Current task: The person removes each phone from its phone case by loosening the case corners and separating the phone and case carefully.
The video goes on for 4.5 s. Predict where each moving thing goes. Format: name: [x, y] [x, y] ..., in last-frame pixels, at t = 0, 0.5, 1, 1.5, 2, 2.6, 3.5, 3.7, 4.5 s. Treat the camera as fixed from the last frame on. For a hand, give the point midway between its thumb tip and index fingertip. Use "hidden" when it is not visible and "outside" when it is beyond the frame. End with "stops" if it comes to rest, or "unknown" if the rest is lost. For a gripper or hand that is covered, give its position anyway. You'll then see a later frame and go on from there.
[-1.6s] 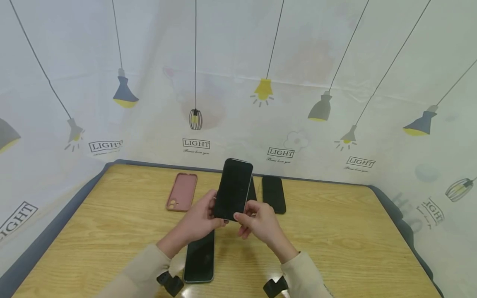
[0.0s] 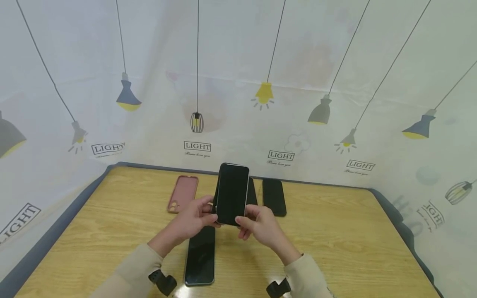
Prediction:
silver-edged smartphone: [233, 194] [239, 194] [246, 205] [248, 216] [246, 229] [244, 246] [240, 260] stops
black phone case: [217, 195] [218, 185] [215, 180] [214, 177] [214, 178] [213, 181] [215, 185] stops
left hand: [222, 205] [217, 202] [210, 198] [209, 192] [209, 192] [208, 193] stops
right hand: [237, 219] [245, 218] [253, 228] [256, 239] [255, 250] [252, 263] [249, 277] stops

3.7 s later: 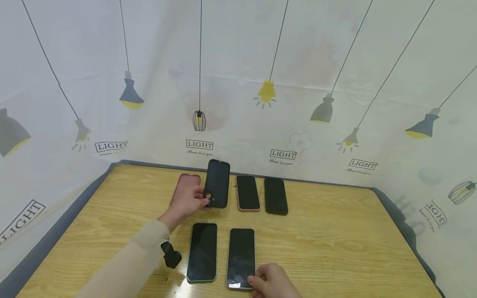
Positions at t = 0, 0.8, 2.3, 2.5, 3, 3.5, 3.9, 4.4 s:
black phone case: [218, 184] [218, 186] [219, 196] stops
left hand: [209, 193] [210, 194] [211, 204] [210, 203] [229, 198] [241, 202] stops
right hand: [252, 276] [253, 276] [263, 241] [268, 235] [274, 210] [273, 205] [270, 206] [269, 207]

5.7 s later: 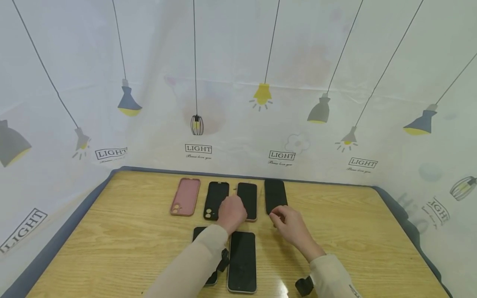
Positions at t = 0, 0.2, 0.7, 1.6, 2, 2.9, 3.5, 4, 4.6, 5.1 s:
dark blue smartphone: [247, 200] [247, 200] [249, 199] [246, 205] [246, 209] [243, 212] [244, 216] [245, 215] [243, 207] [242, 198]
pink phone case: [250, 219] [251, 219] [243, 198] [242, 234] [242, 239] [242, 241] [242, 246] [259, 217] [255, 212] [255, 201]
left hand: [242, 210] [249, 212] [245, 207] [236, 213] [239, 220] [238, 221] [236, 226] [239, 221] [237, 215] [236, 209]
right hand: [269, 212] [269, 213] [269, 211] [265, 189] [261, 187] [257, 189] [259, 193] [260, 191] [256, 189] [252, 200]

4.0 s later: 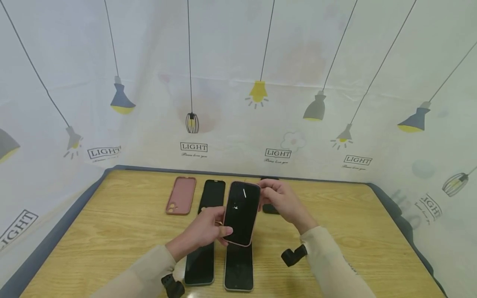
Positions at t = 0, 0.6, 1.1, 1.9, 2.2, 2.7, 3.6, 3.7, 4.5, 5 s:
dark blue smartphone: [241, 214] [239, 205] [238, 197] [238, 192] [240, 193] [241, 192] [237, 195] [237, 195] [241, 197] [244, 196]
pink phone case: [255, 215] [252, 210] [251, 199] [238, 193] [240, 193] [241, 193] [237, 196] [237, 196] [227, 194] [230, 196]
left hand: [236, 219] [233, 214] [232, 208] [232, 203] [234, 203] [236, 202] [233, 205] [232, 204] [229, 209] [235, 210]
right hand: [256, 189] [252, 187] [248, 198] [245, 213] [246, 213] [247, 211] [245, 213] [246, 213] [252, 220] [251, 218]

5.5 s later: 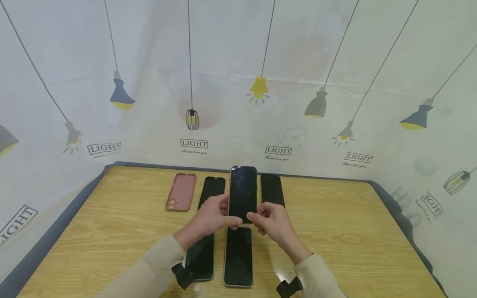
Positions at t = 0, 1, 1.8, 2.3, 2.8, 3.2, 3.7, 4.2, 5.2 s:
dark blue smartphone: [243, 195] [262, 197] [278, 211] [281, 224] [281, 236] [282, 246] [280, 256] [279, 261] [279, 261]
pink phone case: [229, 195] [234, 187] [238, 191] [240, 194] stops
left hand: [241, 209] [232, 201] [235, 202] [238, 206] [239, 206] [239, 206] [238, 206] [238, 207] [233, 207]
right hand: [252, 213] [269, 210] [285, 222] [287, 234] [287, 247] [288, 257] [285, 269] [288, 276] [293, 235]

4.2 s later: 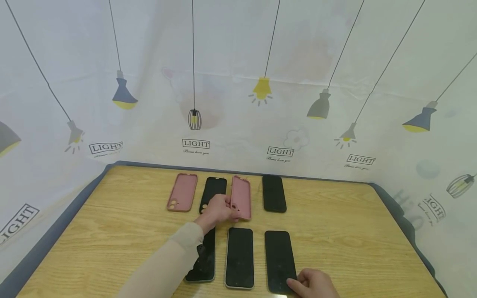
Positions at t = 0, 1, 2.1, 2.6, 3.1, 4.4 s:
smartphone in a black case: [274, 194] [274, 194] [275, 192] [274, 193] [272, 196] [248, 202]
right hand: [289, 278] [295, 237] [274, 203] [276, 202] [278, 202] [253, 214]

